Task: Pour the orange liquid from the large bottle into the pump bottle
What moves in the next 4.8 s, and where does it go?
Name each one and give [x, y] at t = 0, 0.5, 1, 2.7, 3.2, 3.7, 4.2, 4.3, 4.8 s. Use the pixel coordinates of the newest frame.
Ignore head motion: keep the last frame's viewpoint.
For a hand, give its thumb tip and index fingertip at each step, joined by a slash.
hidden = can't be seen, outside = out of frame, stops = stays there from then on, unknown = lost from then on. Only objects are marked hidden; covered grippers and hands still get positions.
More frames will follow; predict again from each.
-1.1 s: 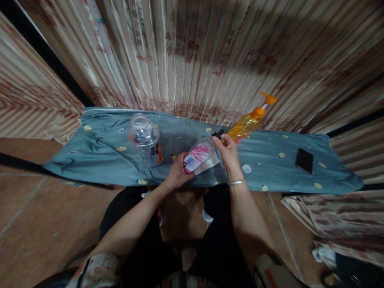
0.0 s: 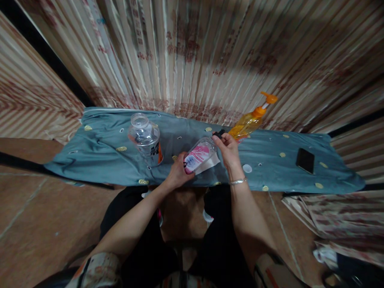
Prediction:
small clear bottle with pink label: [199, 155] [200, 155] [198, 153] hidden [236, 143] [229, 144] [224, 146] stops
black pump cap: [219, 134] [233, 130] [248, 156] [239, 162] stops
large clear bottle with orange and black label: [147, 142] [147, 142] [147, 142] [147, 142] [147, 141] [148, 138] [156, 136] [161, 135] [159, 137]
left hand: [192, 174]/[188, 154] [192, 174]/[189, 154] [191, 171]/[187, 153] [177, 173]/[171, 160] [155, 156]/[128, 143] [160, 159]/[144, 147] [169, 161]/[154, 148] [171, 162]/[155, 147] [172, 164]/[162, 150]
right hand: [212, 136]/[217, 139] [228, 133]/[230, 134] [241, 156]/[247, 155] unknown

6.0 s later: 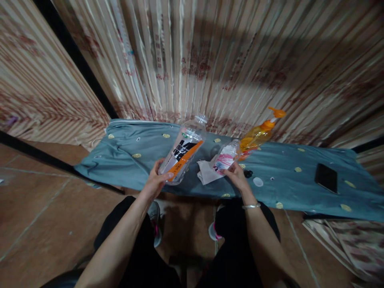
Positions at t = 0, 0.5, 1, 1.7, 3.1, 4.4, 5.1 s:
small clear bottle with pink label: [227, 157] [224, 158] [224, 159] [223, 157] [218, 155] [220, 156] [224, 154]
left hand: [174, 173]/[166, 161] [164, 162]/[167, 157] [159, 158]/[165, 155] [159, 156]/[164, 155] [159, 153]/[159, 149] [161, 155]/[155, 143] [168, 153]/[159, 141]

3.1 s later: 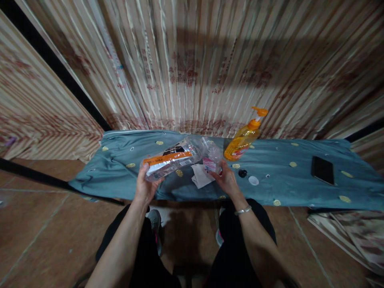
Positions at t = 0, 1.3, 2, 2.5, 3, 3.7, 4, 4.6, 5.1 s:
left hand: [149, 162]/[151, 158] [150, 164]/[147, 152] [156, 162]/[150, 149] [158, 164]/[151, 150] [164, 172]/[151, 150] [164, 171]/[157, 159] [164, 171]/[157, 157] [163, 171]/[156, 158] [163, 169]/[155, 159]

